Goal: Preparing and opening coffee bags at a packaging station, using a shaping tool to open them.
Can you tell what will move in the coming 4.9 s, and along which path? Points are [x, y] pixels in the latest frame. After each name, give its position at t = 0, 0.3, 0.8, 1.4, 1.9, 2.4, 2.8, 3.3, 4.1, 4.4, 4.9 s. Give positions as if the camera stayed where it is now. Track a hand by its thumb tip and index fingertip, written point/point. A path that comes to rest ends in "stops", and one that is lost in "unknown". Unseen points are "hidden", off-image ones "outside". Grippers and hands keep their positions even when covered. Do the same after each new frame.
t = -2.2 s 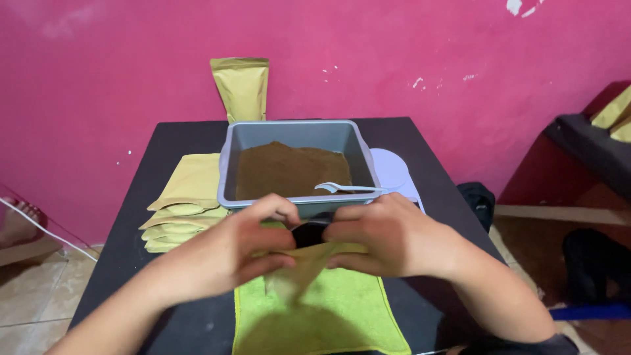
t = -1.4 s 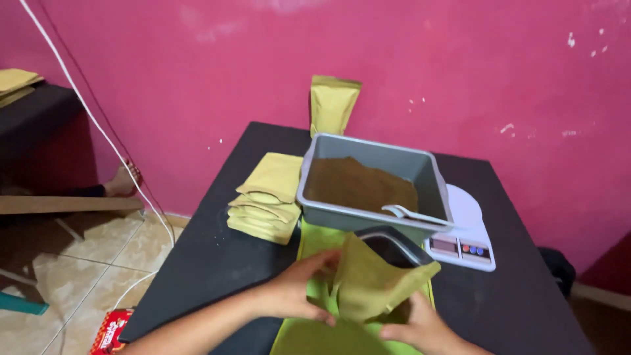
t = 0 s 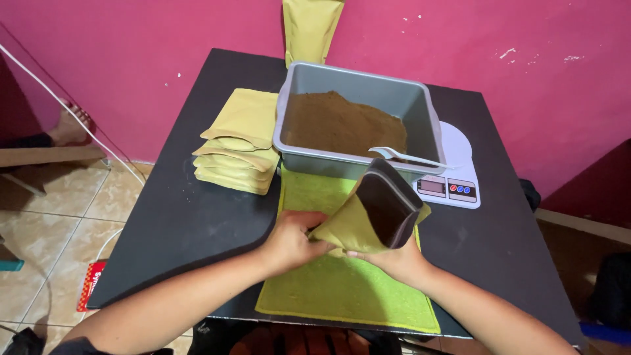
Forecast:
yellow-brown kraft coffee pouch: [367, 217] [372, 221] [364, 243] [366, 258] [366, 233] [362, 249] [359, 241] [367, 190] [360, 188] stops
left hand: [335, 243]/[332, 229] [338, 248]/[335, 224] [337, 251]/[340, 230] [348, 252]/[345, 233] [348, 249]/[343, 216] [346, 259]/[344, 236] [343, 254]/[341, 224] [371, 187]/[362, 171] [351, 186]/[344, 187] [348, 194]/[346, 193] [343, 218]/[338, 199]
right hand: [348, 255]/[365, 211] [348, 252]/[363, 211] [363, 255]/[373, 225] [374, 269]/[379, 252] [363, 250]/[370, 238] [355, 269]/[368, 248] [362, 256]/[389, 261] [378, 186]/[389, 184] [362, 184]/[368, 186] [350, 187]/[355, 188] [349, 207]/[356, 187]

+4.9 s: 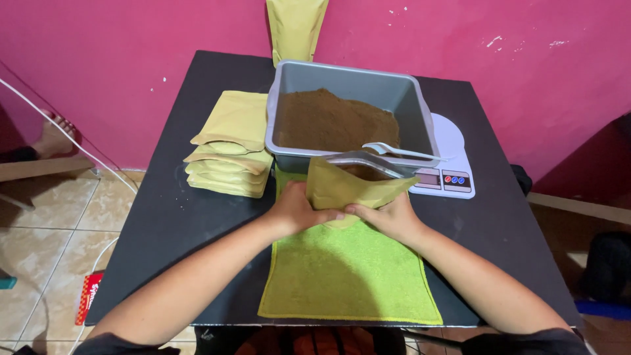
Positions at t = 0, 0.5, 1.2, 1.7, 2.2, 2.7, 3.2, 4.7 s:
yellow-brown kraft coffee pouch: [353, 187] [351, 177] [355, 178] [354, 182] [352, 192] [363, 188] [462, 121] [369, 50]
left hand: [340, 216]/[333, 197] [334, 220]/[329, 194] [338, 211]/[334, 191] [343, 204]/[339, 186] [345, 202]/[340, 188] [356, 179]/[352, 182] [404, 90]/[428, 98] [400, 95]/outside
right hand: [346, 205]/[351, 184] [338, 218]/[343, 182] [340, 209]/[348, 184] [346, 203]/[354, 191] [349, 204]/[357, 195] [365, 192]/[370, 185] [492, 180]/[477, 149] [400, 62]/[408, 58]

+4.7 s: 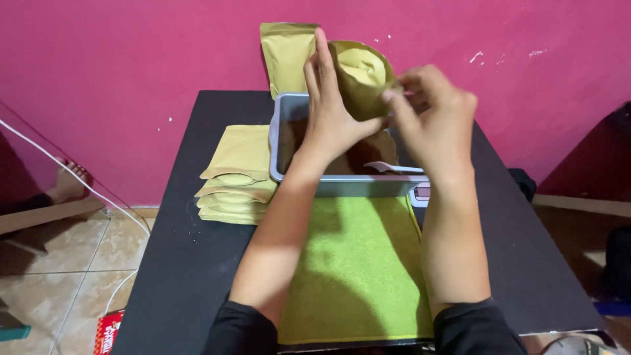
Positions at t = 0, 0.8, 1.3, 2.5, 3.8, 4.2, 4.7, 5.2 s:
yellow-brown kraft coffee pouch: [361, 81] [384, 82] [408, 74] [382, 101] [391, 106] [418, 99] [281, 120] [271, 242]
left hand: [394, 118]/[313, 32] [344, 66]/[337, 40] [352, 75]/[334, 42] [369, 81]/[372, 59] [372, 88]/[380, 77] [347, 110]/[345, 104] [232, 86]/[246, 75] [278, 194]/[284, 176]
right hand: [390, 90]/[397, 86] [436, 64]/[436, 64] [475, 60]/[476, 55] [421, 81]/[430, 52] [419, 99]/[423, 82] [485, 80]/[495, 74] [327, 164]/[327, 157] [369, 183]/[365, 162]

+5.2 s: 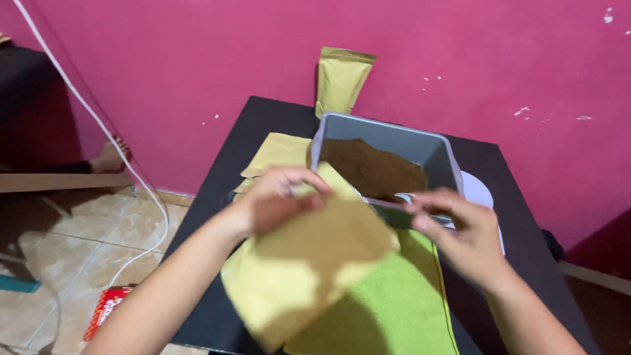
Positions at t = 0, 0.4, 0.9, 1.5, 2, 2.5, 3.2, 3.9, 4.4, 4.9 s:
yellow-brown kraft coffee pouch: [306, 256] [319, 274] [326, 274] [323, 278] [326, 278] [327, 279] [306, 277] [294, 162] stops
yellow-brown kraft coffee pouch: [342, 82] [342, 82] [342, 82] [342, 82] [342, 82] [342, 82] [342, 82] [342, 82] [361, 77] [502, 68]
left hand: [321, 211]/[330, 196] [341, 267]/[378, 255] [363, 344]/[368, 303] [358, 353]/[369, 322] [360, 352]/[370, 321] [357, 352]/[366, 321] [291, 269]/[289, 236] [304, 85]/[294, 77] [327, 57]/[334, 57] outside
right hand: [411, 219]/[411, 198] [377, 325]/[372, 308] [388, 313]/[379, 298] [376, 324]/[375, 303] [373, 300]/[372, 276] [373, 285]/[372, 265] [391, 266]/[385, 257] [383, 275]/[381, 261] [386, 272]/[377, 269] [408, 280]/[407, 271]

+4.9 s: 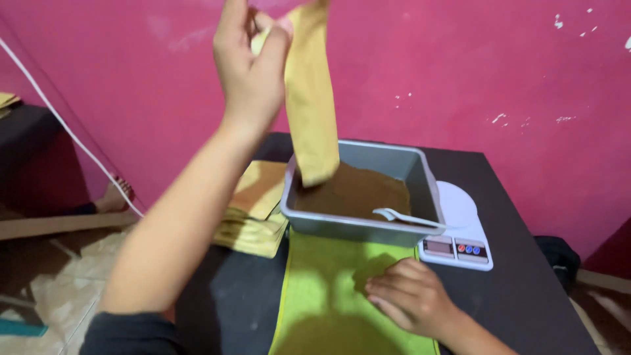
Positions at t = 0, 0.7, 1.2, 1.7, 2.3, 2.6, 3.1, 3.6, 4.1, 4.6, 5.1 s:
yellow-brown kraft coffee pouch: [311, 94] [335, 285] [321, 288] [320, 286] [329, 287] [329, 288] [325, 288] [334, 286] [340, 290] [338, 290] [345, 289]
left hand: [279, 26]/[263, 36] [308, 240]/[332, 216] [346, 326]/[376, 267] [322, 270]/[330, 259] [349, 286]/[346, 249] [346, 281]/[343, 249] [340, 283]/[351, 248] [352, 274]/[374, 261] [360, 261]/[360, 259] [351, 266]/[346, 266] [342, 261]/[355, 262]
right hand: [368, 297]/[365, 288] [366, 280]/[371, 284] [406, 257]/[394, 236] [389, 284]/[368, 256] [385, 282]/[367, 255] [388, 277]/[370, 257] [369, 265]/[362, 263] [380, 236]/[386, 246] [379, 250]/[384, 251] [368, 252]/[379, 257] [384, 254]/[393, 262]

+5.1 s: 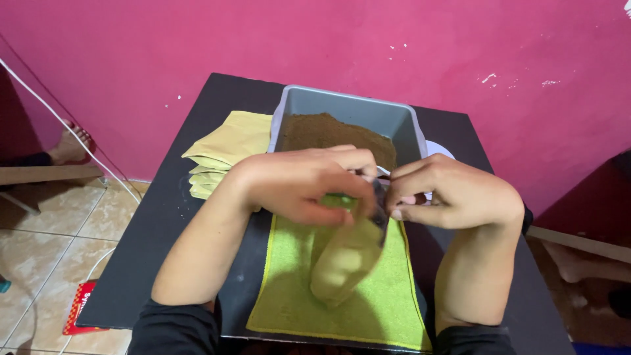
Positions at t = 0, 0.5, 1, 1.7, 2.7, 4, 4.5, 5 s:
yellow-brown kraft coffee pouch: [349, 247] [345, 240] [366, 231] [335, 207] [351, 224] [351, 217] [364, 226] [372, 203]
left hand: [352, 219]/[365, 220] [328, 199]/[323, 203] [347, 247]/[347, 221] [307, 188]/[312, 185] [324, 193]/[349, 184] [370, 193]/[365, 184] [326, 223]/[338, 179] [338, 169]/[352, 179]
right hand: [391, 213]/[397, 220] [403, 232]/[406, 234] [383, 220]/[410, 215] [377, 197]/[374, 183] [395, 213]/[378, 196] [380, 199]/[397, 208] [406, 231]/[405, 192] [427, 184]/[428, 179]

